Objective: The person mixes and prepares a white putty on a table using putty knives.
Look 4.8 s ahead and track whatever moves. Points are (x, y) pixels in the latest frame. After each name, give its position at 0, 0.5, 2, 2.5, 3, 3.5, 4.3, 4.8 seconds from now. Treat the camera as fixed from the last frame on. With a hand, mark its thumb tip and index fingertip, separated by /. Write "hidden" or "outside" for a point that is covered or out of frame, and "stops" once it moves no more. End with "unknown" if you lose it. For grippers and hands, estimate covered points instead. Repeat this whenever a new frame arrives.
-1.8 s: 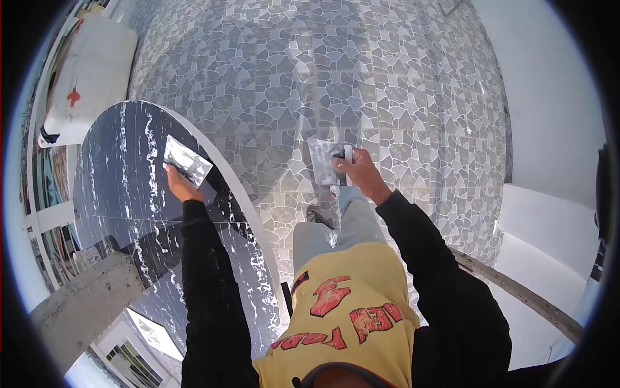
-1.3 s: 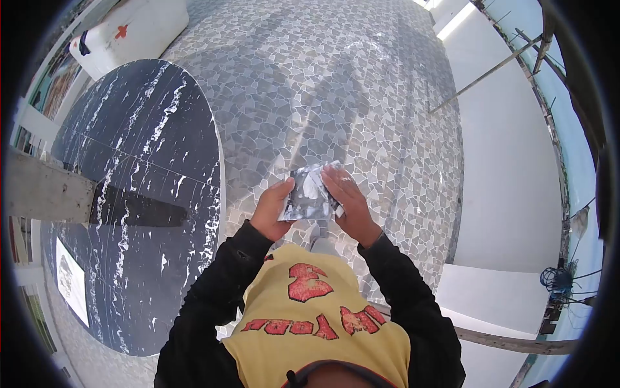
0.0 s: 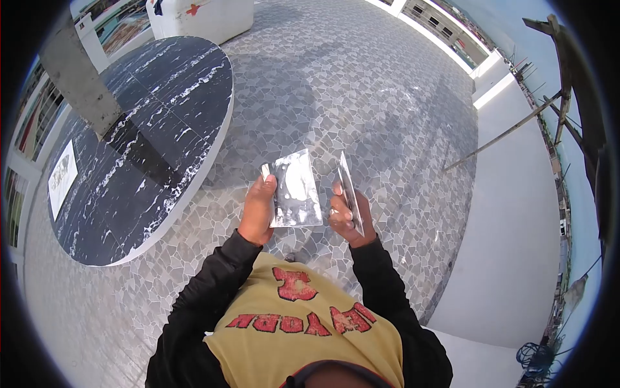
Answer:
wide steel putty knife: (294, 189) (268, 181) (282, 186) (303, 217) (281, 217) (275, 203) (290, 224) (289, 196)
wide steel putty knife: (350, 192) (316, 206) (325, 196) (332, 218) (333, 222) (312, 226) (333, 193) (324, 210)
left hand: (273, 176)/(285, 170) (251, 169)/(263, 161) (255, 179)/(266, 167) (288, 230)/(297, 227) (256, 209)/(266, 199) (252, 192)/(260, 182) (277, 203)/(286, 199) (270, 210)/(277, 199)
right hand: (350, 184)/(340, 194) (318, 201)/(311, 193) (334, 201)/(327, 188) (327, 240)/(347, 210) (327, 229)/(321, 206) (321, 228)/(316, 221) (339, 206)/(343, 208) (331, 221)/(333, 210)

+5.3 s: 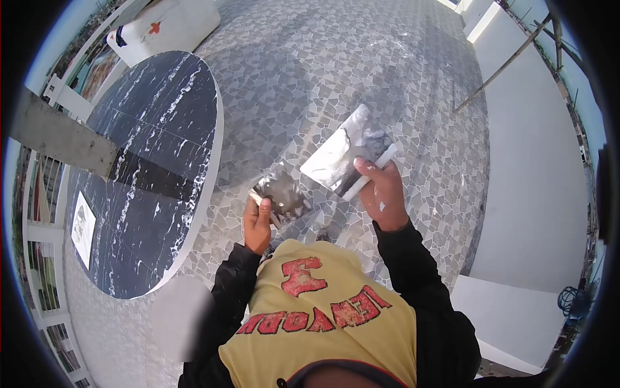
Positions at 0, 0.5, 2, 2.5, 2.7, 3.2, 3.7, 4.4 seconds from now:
wide steel putty knife: (280, 197) (280, 190) (297, 203) (295, 204) (277, 209) (210, 219) (178, 211) (168, 189)
wide steel putty knife: (349, 153) (322, 176) (344, 185) (346, 180) (318, 184) (234, 209) (185, 206) (173, 177)
left hand: (275, 203)/(281, 193) (256, 187)/(266, 171) (271, 200)/(279, 187) (269, 202)/(282, 192) (254, 207)/(265, 198) (193, 200)/(210, 197) (167, 190)/(179, 189) (158, 170)/(173, 167)
right hand: (358, 164)/(352, 155) (323, 190)/(309, 165) (345, 198)/(339, 179) (335, 190)/(326, 184) (323, 192)/(317, 184) (251, 219)/(225, 216) (194, 218)/(176, 209) (188, 188)/(166, 182)

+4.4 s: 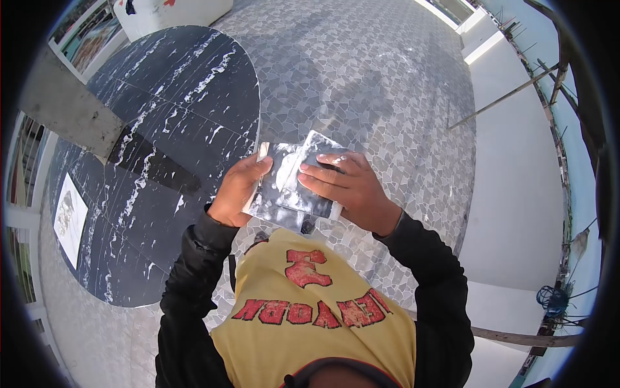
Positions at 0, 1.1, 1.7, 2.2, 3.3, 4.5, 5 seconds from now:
wide steel putty knife: (277, 186) (309, 167) (275, 177) (281, 184) (251, 124) (234, 114) (236, 113)
wide steel putty knife: (316, 177) (334, 176) (381, 145) (337, 184) (338, 148) (265, 101) (263, 112)
left hand: (268, 161)/(281, 160) (289, 191)/(295, 160) (254, 173)/(266, 162) (257, 169)/(279, 160) (239, 115)/(248, 120) (226, 102)/(225, 115) (228, 102)/(227, 115)
right hand: (334, 190)/(311, 182) (324, 202)/(346, 171) (381, 165)/(373, 147) (339, 199)/(331, 177) (336, 161)/(333, 148) (268, 105)/(268, 104) (266, 121)/(265, 110)

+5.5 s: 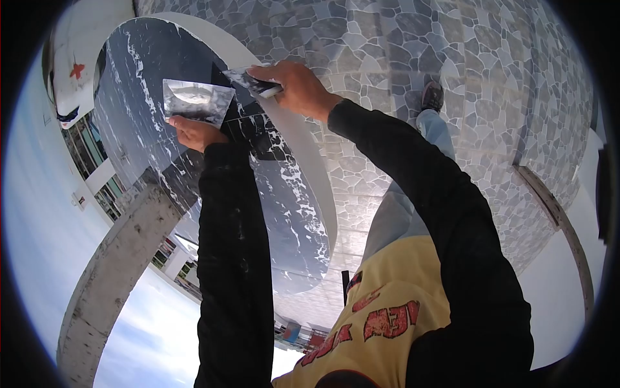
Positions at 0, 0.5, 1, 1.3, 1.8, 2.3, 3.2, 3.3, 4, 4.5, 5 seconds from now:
wide steel putty knife: (253, 81) (286, 60) (220, 31) (241, 31) (241, 33) (225, 33) (293, 84) (284, 72) (300, 110) (239, 58) (229, 29)
right hand: (275, 92)/(251, 70) (296, 73)/(277, 61) (237, 33)/(216, 29) (253, 35)/(232, 28) (252, 34)/(228, 28) (242, 35)/(217, 30) (306, 92)/(282, 77) (301, 81)/(276, 67) (315, 114)/(293, 99) (261, 64)/(240, 53) (247, 39)/(226, 29)

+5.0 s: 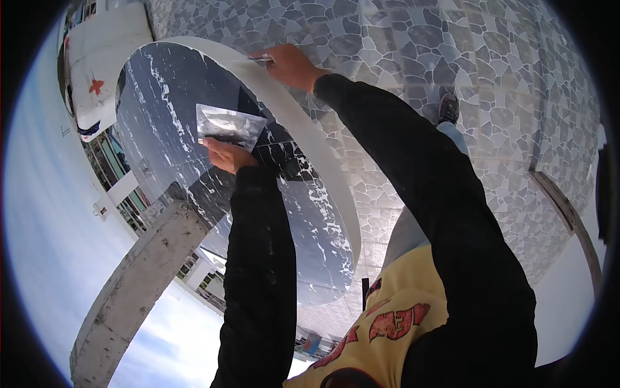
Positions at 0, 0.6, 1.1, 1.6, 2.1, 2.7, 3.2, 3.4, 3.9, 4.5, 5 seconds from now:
wide steel putty knife: (254, 59) (238, 54) (250, 52) (272, 91) (312, 139) (289, 116) (275, 96) (309, 138) (305, 137) (291, 110) (334, 167)
right hand: (272, 69)/(251, 59) (257, 56)/(238, 52) (269, 57)/(249, 51) (294, 96)/(268, 85) (325, 151)/(308, 136) (311, 129)/(289, 113) (294, 105)/(276, 92) (318, 140)/(299, 125) (315, 140)/(297, 125) (302, 117)/(282, 102) (344, 171)/(325, 158)

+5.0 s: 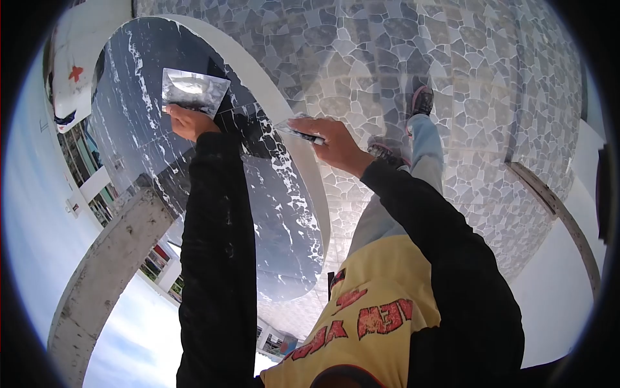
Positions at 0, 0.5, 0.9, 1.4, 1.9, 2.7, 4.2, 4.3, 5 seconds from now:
wide steel putty knife: (194, 92) (192, 92) (191, 91) (191, 93) (193, 92) (176, 95) (190, 89) stops
wide steel putty knife: (298, 131) (308, 147) (286, 123) (207, 38) outside (298, 45) (232, 15) (227, 15) (290, 86)
left hand: (165, 108)/(190, 107) (163, 113)/(184, 105) (163, 111)/(185, 105) (165, 112)/(186, 105) (164, 104)/(185, 99) (177, 95)/(171, 96) (165, 97)/(182, 101) (164, 98)/(181, 102) (163, 92)/(180, 97)
right hand: (310, 137)/(288, 120) (323, 150)/(301, 131) (276, 108)/(281, 108) (198, 29)/(201, 32) outside (315, 50)/(310, 51) (247, 17)/(246, 17) (241, 17)/(239, 17) (304, 82)/(297, 80)

